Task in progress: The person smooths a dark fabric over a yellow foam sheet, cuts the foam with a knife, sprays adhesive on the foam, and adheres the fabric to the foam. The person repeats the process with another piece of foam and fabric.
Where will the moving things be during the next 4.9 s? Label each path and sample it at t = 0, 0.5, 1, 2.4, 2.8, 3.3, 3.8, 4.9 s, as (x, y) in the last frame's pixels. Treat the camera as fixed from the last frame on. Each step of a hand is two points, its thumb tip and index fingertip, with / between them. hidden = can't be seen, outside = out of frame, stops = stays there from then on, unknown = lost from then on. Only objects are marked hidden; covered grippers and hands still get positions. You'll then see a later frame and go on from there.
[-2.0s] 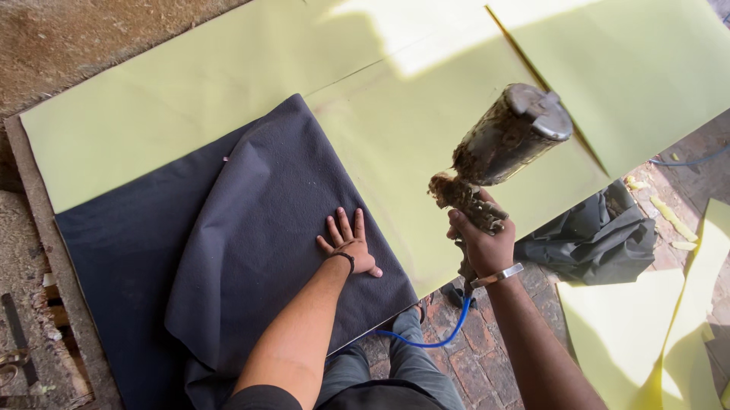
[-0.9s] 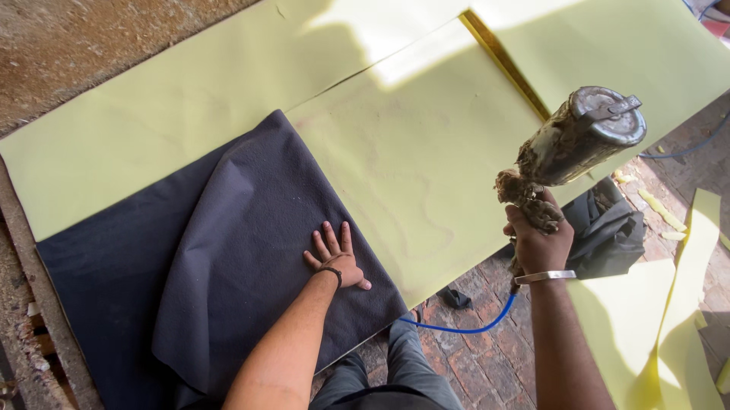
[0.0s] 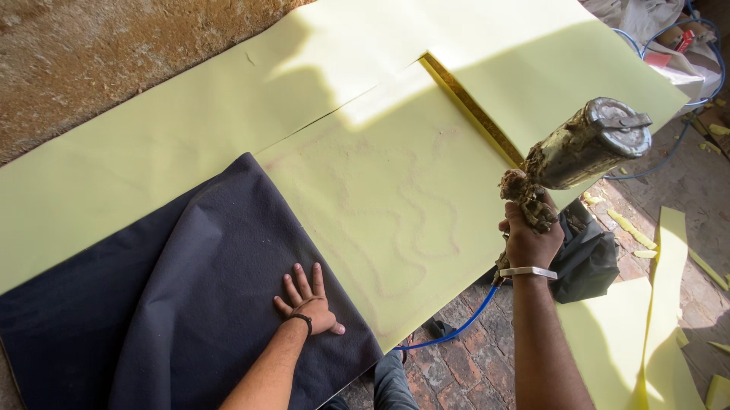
metal adhesive spray gun: (559, 167) (573, 167) (584, 207) (238, 281) outside (27, 396) (17, 388) (17, 388)
dark gray fabric sheet: (200, 302) (200, 302) (200, 302) (200, 302) (206, 341) (210, 331) (202, 326) (241, 318)
blue air hose: (456, 333) (453, 324) (481, 387) outside outside outside outside outside
left hand: (342, 332)/(313, 264) (342, 328)/(313, 262) (341, 327)/(311, 261) (277, 388)/(260, 362) outside outside outside (380, 307)/(391, 291)
right hand: (509, 203)/(523, 187) (515, 199)/(525, 189) (538, 241)/(558, 223) (225, 374)/(231, 319) outside outside/(218, 409) (218, 408)/(230, 391) (411, 319)/(433, 283)

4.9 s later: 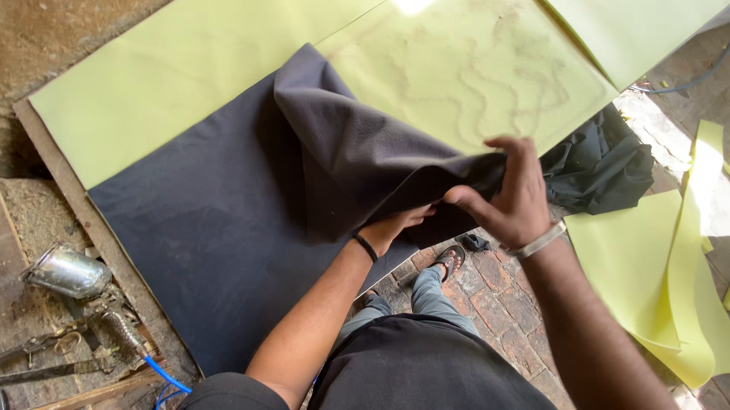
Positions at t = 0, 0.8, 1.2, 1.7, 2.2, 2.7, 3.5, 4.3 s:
dark gray fabric sheet: (291, 205) (392, 168) (393, 162) (442, 121) (459, 128) (450, 110) (404, 99) (352, 179)
left hand: (422, 202)/(431, 190) (380, 134)/(395, 139) (463, 120)/(447, 125) outside outside outside outside outside
right hand: (464, 193)/(491, 149) (728, 59)/(712, 33) (690, 84)/(687, 68) (640, 96)/(643, 99) (599, 109)/(606, 114) (487, 190)/(463, 167) (435, 80)/(425, 54) outside

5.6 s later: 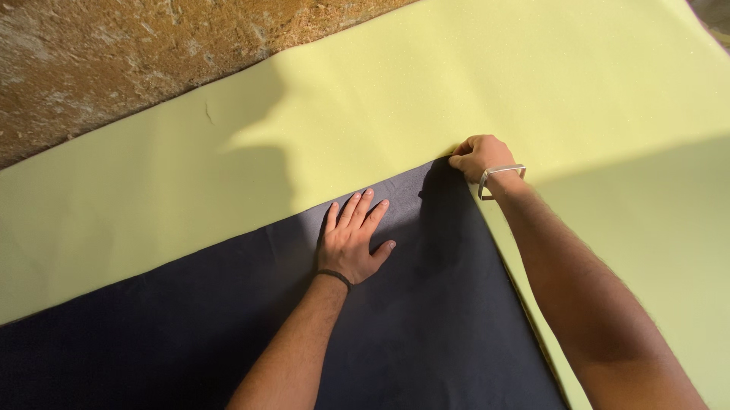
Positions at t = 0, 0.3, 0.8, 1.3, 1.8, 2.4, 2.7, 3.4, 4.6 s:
dark gray fabric sheet: (297, 313) (297, 313) (297, 313) (297, 313) (297, 313) (297, 313) (297, 313) (297, 313) (275, 315)
left hand: (391, 244)/(383, 201) (390, 245)/(383, 202) (384, 243)/(376, 201) (388, 246)/(385, 206) (385, 316)/(362, 277) outside outside (156, 357)/(134, 325) outside
right hand: (454, 161)/(458, 157) (465, 141)/(467, 143) (406, 192)/(438, 146) (420, 311)/(447, 261) outside outside outside (166, 336)/(181, 292) (124, 330)/(125, 324)

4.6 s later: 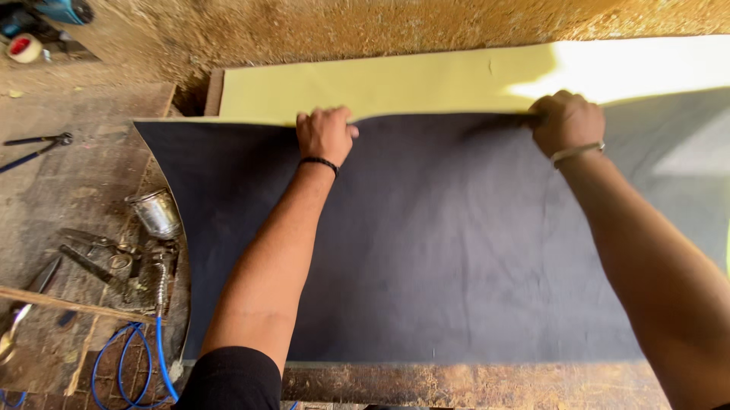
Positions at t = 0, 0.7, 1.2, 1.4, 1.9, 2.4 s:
rectangular yellow foam sheet: (439, 114) (423, 241) (464, 263) (448, 267) (442, 272) (424, 255)
left hand: (351, 126)/(347, 120) (270, 319)/(289, 315) (346, 355)/(359, 349) (347, 366)/(358, 363) (348, 373)/(359, 368) (394, 296)/(397, 273)
right hand: (530, 120)/(534, 116) (520, 325)/(522, 325) (527, 374)/(522, 359) (533, 376)/(524, 364) (533, 381)/(522, 356) (526, 341)/(525, 328)

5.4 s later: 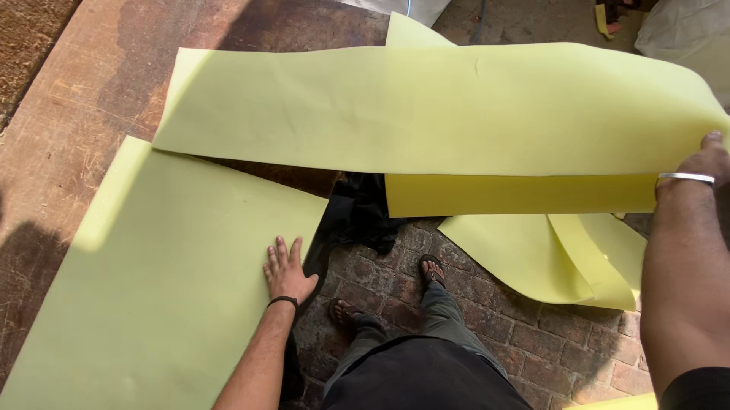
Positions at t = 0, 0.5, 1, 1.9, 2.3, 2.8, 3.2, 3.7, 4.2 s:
rectangular yellow foam sheet: (154, 302) (165, 298) (186, 352) (181, 382) outside (168, 383) stops
L-shaped yellow foam sheet: (490, 114) (452, 170) (394, 256) stops
left hand: (314, 277)/(294, 236) (321, 259)/(274, 246) (317, 298)/(285, 295) outside outside outside outside outside outside

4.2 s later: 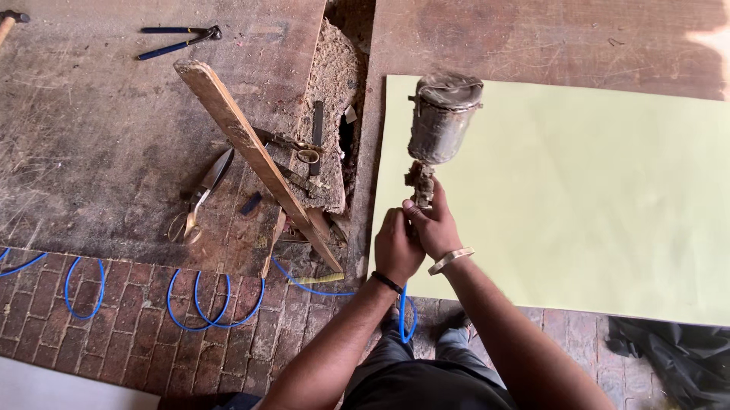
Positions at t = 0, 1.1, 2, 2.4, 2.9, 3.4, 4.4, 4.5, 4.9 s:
metal adhesive spray gun: (433, 148) (480, 131) (531, 81) (681, 107) outside outside outside outside outside
blue air hose: (405, 330) (462, 329) (467, 290) (548, 307) (633, 315) (672, 329) (673, 377) (667, 385) (643, 402)
left hand: (416, 218)/(410, 218) (412, 285)/(398, 217) (413, 289)/(399, 221) (491, 277)/(478, 247) (582, 334)/(562, 347) (585, 338)/(572, 344) (563, 322)/(555, 326) (561, 324)/(553, 327) (550, 331)/(543, 331)
right hand: (404, 205)/(429, 175) (456, 178)/(469, 161) (494, 129)/(508, 113) (615, 149)/(628, 137) outside outside outside outside outside

